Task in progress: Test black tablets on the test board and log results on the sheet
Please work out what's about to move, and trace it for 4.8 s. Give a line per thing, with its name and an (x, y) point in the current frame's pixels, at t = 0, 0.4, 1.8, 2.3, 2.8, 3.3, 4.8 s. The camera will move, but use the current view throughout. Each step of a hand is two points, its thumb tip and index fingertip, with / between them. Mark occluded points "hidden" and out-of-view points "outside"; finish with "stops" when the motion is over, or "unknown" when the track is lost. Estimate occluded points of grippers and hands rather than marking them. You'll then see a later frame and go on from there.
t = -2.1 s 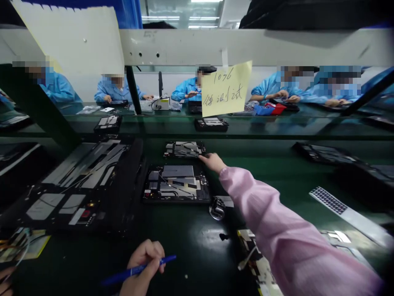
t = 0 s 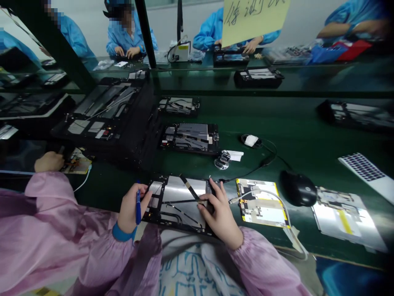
black tablet with exposed back: (180, 203) (180, 201) (183, 197) (188, 195) (201, 200) stops
blue pen: (138, 206) (132, 202) (135, 199) (154, 190) (239, 199) (240, 190) (238, 194)
left hand: (151, 191)/(143, 195) (151, 187)/(143, 192) (152, 188)/(141, 189) (171, 183)/(160, 182) (248, 196)/(246, 194) (243, 186)/(244, 186) (238, 190)/(242, 190)
right hand: (201, 204)/(199, 200) (206, 213)/(202, 213) (238, 195)/(227, 188) (259, 197)/(252, 196) (262, 192)/(252, 186) (261, 198)/(256, 190) (257, 200)/(254, 192)

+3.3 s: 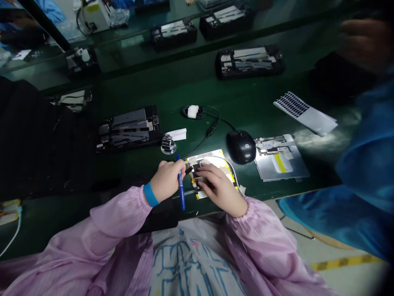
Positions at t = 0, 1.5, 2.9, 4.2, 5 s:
black tablet with exposed back: (145, 210) (145, 210) (145, 210) (145, 210) (133, 206)
blue pen: (180, 182) (180, 185) (188, 176) (188, 189) (84, 198)
left hand: (184, 175)/(183, 176) (181, 181)/(184, 180) (191, 172)/(190, 171) (185, 178)/(188, 183) (97, 187)/(90, 189)
right hand: (200, 181)/(194, 175) (198, 184)/(194, 177) (203, 189)/(198, 183) (203, 188)/(197, 180) (197, 179)/(191, 172)

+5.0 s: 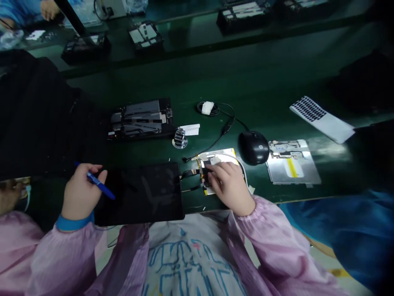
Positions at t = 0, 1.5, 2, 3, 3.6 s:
black tablet with exposed back: (140, 194) (141, 196) (142, 197) (141, 202) (137, 204)
blue pen: (95, 181) (82, 208) (82, 208) (84, 212) (84, 215)
left hand: (109, 171)/(101, 173) (102, 188)/(91, 194) (101, 187)/(92, 194) (99, 192)/(93, 199) (98, 195)/(93, 200)
right hand: (209, 173)/(203, 166) (209, 168)/(209, 160) (204, 169)/(210, 157) (140, 211)/(136, 188) (128, 237)/(114, 216)

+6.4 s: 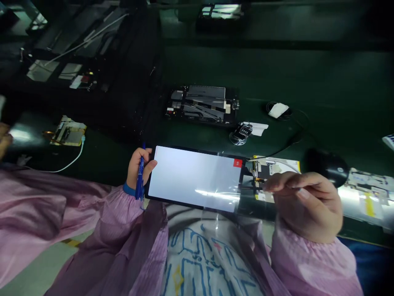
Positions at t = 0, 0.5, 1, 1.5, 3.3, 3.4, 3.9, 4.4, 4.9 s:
black tablet with exposed back: (195, 179) (193, 179) (193, 178) (192, 176) (190, 176) (190, 176) (193, 175) (188, 175) (187, 173)
blue pen: (140, 173) (139, 170) (138, 168) (137, 168) (137, 167) (137, 167) (140, 166) (138, 167) (139, 164)
black adapter cable: (288, 144) (288, 144) (288, 144) (288, 144) (288, 144) (288, 144) (288, 144) (288, 144) (294, 135)
left hand: (159, 162)/(147, 162) (156, 154)/(150, 159) (154, 154)/(150, 158) (153, 154)/(149, 155) (151, 152)/(149, 156) (153, 152)/(149, 157) (156, 153)/(149, 155) (154, 152)/(147, 153) (157, 152)/(147, 152)
right hand: (293, 191)/(293, 189) (308, 199)/(310, 190) (218, 263)/(209, 202) (223, 270)/(205, 207) (250, 191)/(243, 188) (249, 189)/(243, 186) (235, 200)/(240, 169) (271, 162)/(263, 159) (263, 161)/(261, 159)

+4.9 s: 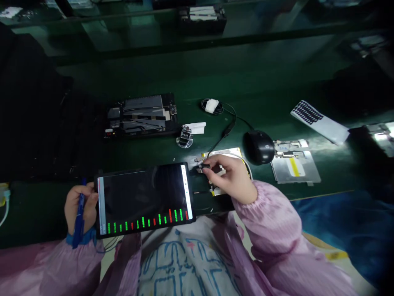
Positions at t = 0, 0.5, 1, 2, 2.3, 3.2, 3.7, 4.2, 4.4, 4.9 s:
blue pen: (79, 215) (82, 213) (80, 216) (79, 215) (80, 213) (85, 211) (85, 214) (86, 215) (90, 213) (86, 214)
black adapter cable: (224, 134) (222, 138) (212, 147) (218, 140) (221, 136) (218, 139) (215, 142) (212, 145) (214, 143) (218, 138)
left hand: (100, 191)/(91, 194) (99, 192)/(92, 194) (97, 195)/(95, 196) (97, 192)/(91, 194) (100, 191)/(90, 194) (104, 190)/(93, 193) (106, 193)/(95, 196) (108, 194)/(95, 197) (109, 193)/(96, 197) (107, 191)/(93, 196)
right hand: (201, 170)/(200, 167) (199, 193)/(197, 180) (158, 253)/(149, 225) (195, 181)/(194, 179) (203, 186)/(201, 185) (197, 189)/(195, 190) (195, 194)/(192, 193) (195, 194)/(192, 194) (196, 194)/(196, 196) (201, 160)/(199, 160)

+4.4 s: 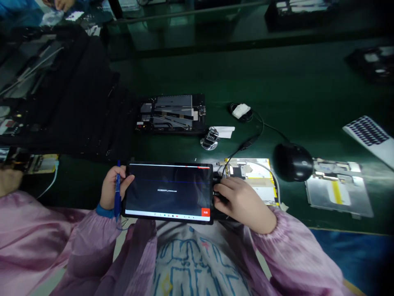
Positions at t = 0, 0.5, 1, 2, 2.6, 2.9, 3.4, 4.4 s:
black adapter cable: (243, 146) (246, 143) (251, 148) stops
white USB cable: (266, 169) (268, 174) (270, 180) (267, 180) (265, 182) stops
right hand: (216, 194)/(215, 196) (225, 162)/(223, 162) (218, 185)/(218, 184) (216, 188)/(213, 188) (214, 192)/(209, 191) (213, 191)/(209, 192) (212, 191)/(208, 193) (213, 193)/(211, 195)

